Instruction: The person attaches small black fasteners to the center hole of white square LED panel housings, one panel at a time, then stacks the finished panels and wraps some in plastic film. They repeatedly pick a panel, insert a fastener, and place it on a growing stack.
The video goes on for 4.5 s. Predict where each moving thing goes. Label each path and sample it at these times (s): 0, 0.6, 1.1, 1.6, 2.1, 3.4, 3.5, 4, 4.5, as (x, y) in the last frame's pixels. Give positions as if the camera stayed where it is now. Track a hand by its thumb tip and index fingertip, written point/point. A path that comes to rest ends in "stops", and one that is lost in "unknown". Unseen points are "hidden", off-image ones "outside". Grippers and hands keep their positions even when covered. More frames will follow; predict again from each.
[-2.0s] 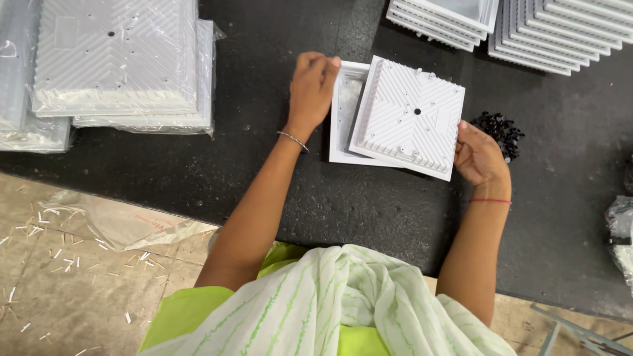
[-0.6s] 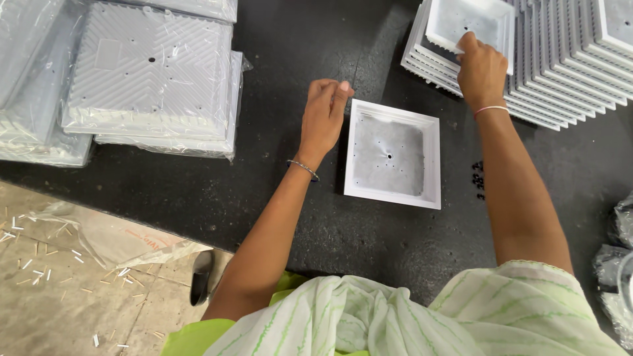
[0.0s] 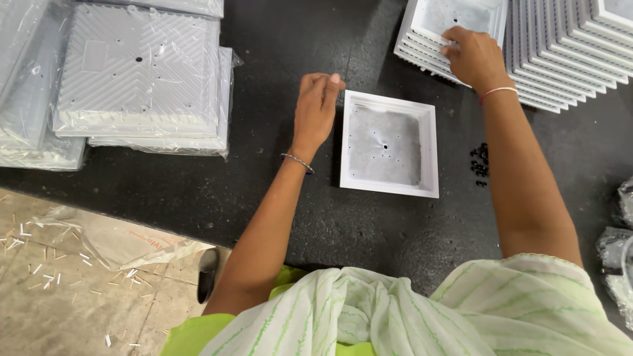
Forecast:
white square LED panel housing: (389, 144) (389, 144) (389, 144) (399, 149) (417, 152) (390, 153) stops
left hand: (337, 78)/(341, 86) (333, 110)/(341, 98) (340, 137)/(357, 127) (344, 141)/(355, 136) (353, 124)/(363, 116) (358, 126)/(343, 125) stops
right hand: (444, 50)/(446, 35) (468, 142)/(473, 129) (442, 160)/(440, 139) (440, 158)/(432, 148) (450, 164)/(453, 157) (477, 158)/(482, 151) (476, 157)/(480, 150) (476, 162)/(482, 155) (473, 162)/(481, 158)

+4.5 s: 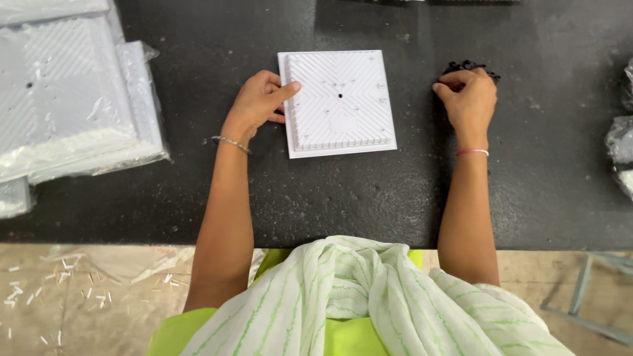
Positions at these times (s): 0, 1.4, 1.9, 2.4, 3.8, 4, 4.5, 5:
white square LED panel housing: (337, 103) (342, 98) (343, 96) (346, 92) outside outside outside outside
left hand: (297, 85)/(286, 87) (305, 81)/(291, 84) (304, 80)/(291, 83) (310, 91)/(294, 76) (239, 36)/(209, 3) (242, 34)/(212, 2) (340, 71)/(346, 55) (476, 205)/(476, 211)
right hand: (439, 85)/(447, 78) (355, 99)/(347, 88) (377, 105)/(346, 92) (394, 87)/(399, 60) outside outside outside (548, 168)/(531, 154)

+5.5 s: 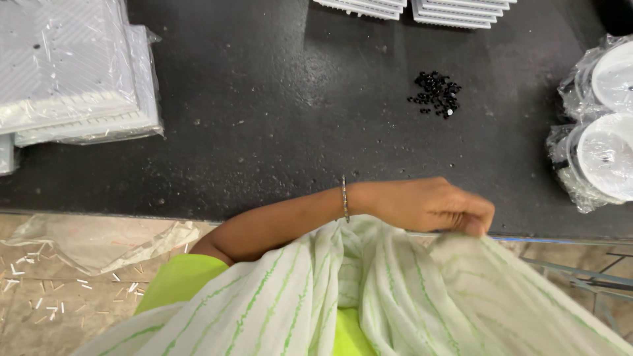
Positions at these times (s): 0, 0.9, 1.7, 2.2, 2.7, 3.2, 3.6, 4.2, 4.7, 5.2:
white square LED panel housing: outside outside outside outside (246, 37) (327, 54) (322, 66) (310, 100) (294, 107) (287, 96)
white square LED panel housing: hidden hidden hidden hidden hidden (332, 28) (326, 45) hidden hidden (324, 84)
clear plastic bag: outside outside outside outside (245, 35) (327, 47) (321, 60) (310, 96) (293, 105) (293, 93)
left hand: (480, 235)/(478, 235) (312, 143)/(323, 136) outside outside (205, 51)/(162, 17) (291, 36)/outside (298, 45)/(294, 34) (272, 71)/(266, 63) (252, 62)/(227, 47) (330, 79)/(318, 43)
right hand: (497, 216)/(488, 208) (393, 59)/(392, 56) (350, 75)/(346, 72) (348, 77)/(344, 74) (352, 72)/(330, 59) (358, 76)/(366, 42) (351, 84)/(358, 47) (369, 65)/(373, 50) (369, 80)/(355, 60) (348, 93)/(336, 56)

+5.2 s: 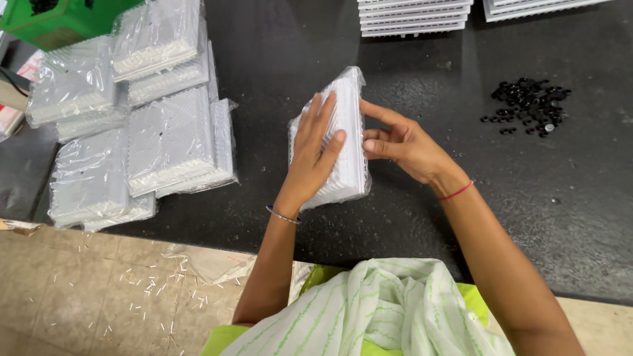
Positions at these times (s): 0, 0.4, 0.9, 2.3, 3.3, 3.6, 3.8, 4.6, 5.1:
white square LED panel housing: (324, 143) (325, 143) (316, 124) (357, 100) (335, 111) (339, 124) (338, 136) (348, 130) (331, 123)
white square LED panel housing: (341, 138) (340, 140) (331, 120) (370, 102) (349, 114) (351, 129) hidden hidden hidden
clear plastic bag: (330, 139) (328, 139) (320, 121) (360, 98) (338, 111) (336, 124) (338, 134) (357, 126) (344, 121)
left hand: (341, 135)/(332, 99) (356, 129)/(339, 122) (339, 184)/(335, 125) (371, 107)/(369, 99) (306, 81)/(304, 76) (314, 97)/(311, 92) (346, 120)/(343, 111) (334, 113)/(331, 107) (343, 111)/(340, 104)
right hand: (367, 144)/(356, 105) (363, 141)/(353, 104) (374, 142)/(357, 117) (386, 113)/(390, 106) (370, 127)/(372, 127) (383, 119)/(386, 107) (389, 125)/(400, 104) (438, 89)/(439, 82) (353, 161)/(360, 129)

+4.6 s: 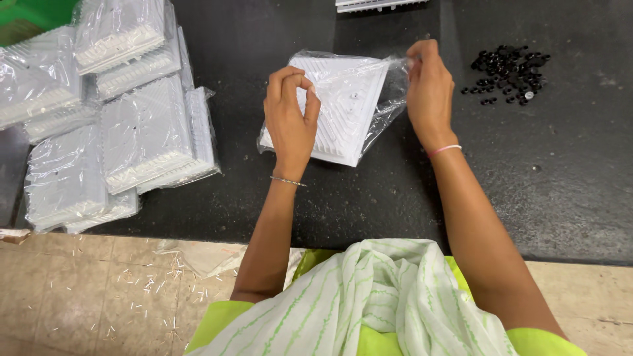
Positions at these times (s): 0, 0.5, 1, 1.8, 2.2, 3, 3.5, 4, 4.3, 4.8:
white square LED panel housing: (327, 109) (310, 101) (316, 102) (318, 103) (322, 101) (360, 98) (369, 92) (359, 92) stops
clear plastic bag: (337, 105) (325, 98) (329, 98) (332, 101) (336, 101) (264, 118) (287, 126) (267, 114) (265, 115) (260, 118)
left hand: (311, 91)/(307, 85) (320, 88)/(316, 81) (315, 85)/(311, 79) (270, 98)/(272, 95) (272, 94)/(272, 98) (262, 90)/(211, 58) (282, 111)/(272, 104) (238, 100)/(242, 94) (249, 92)/(244, 96) (268, 103)/(260, 105)
right hand: (416, 60)/(416, 52) (334, 139)/(339, 106) (370, 150)/(380, 139) (365, 103)/(364, 99) (373, 98)/(369, 86) (411, 81)/(402, 75) (424, 75)/(414, 66) (413, 75)/(408, 65) (470, 68)/(472, 55) (457, 86)/(459, 76)

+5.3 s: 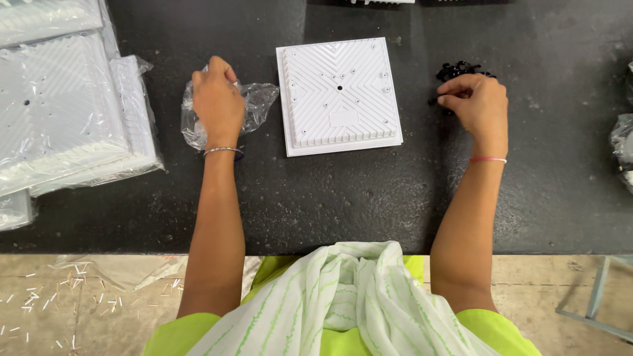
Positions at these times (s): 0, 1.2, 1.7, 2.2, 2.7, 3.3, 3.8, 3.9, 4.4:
white square LED panel housing: (339, 95) (339, 95) (339, 95) (339, 95) (339, 95) (372, 94) (422, 56) (442, 37) (489, 9)
clear plastic bag: (229, 112) (230, 113) (228, 117) (226, 139) (235, 140) (241, 137) (234, 134) stops
small black fastener: hidden (333, 86) (331, 88) hidden hidden (373, 87) (424, 63) (447, 46) (444, 15)
left hand: (227, 85)/(230, 78) (234, 88)/(233, 79) (243, 83)/(235, 81) (240, 99)/(235, 87) (246, 103)/(263, 85) (250, 101)/(268, 63) (243, 92)/(249, 62) (245, 90)/(247, 64) (246, 88)/(245, 68)
right hand: (444, 100)/(446, 87) (340, 88)/(332, 76) (340, 88)/(333, 73) (356, 93)/(333, 84) (358, 93)/(335, 87) (428, 67)/(412, 77) (477, 57)/(461, 48) (493, 54)/(474, 31) (473, 51)/(514, 23)

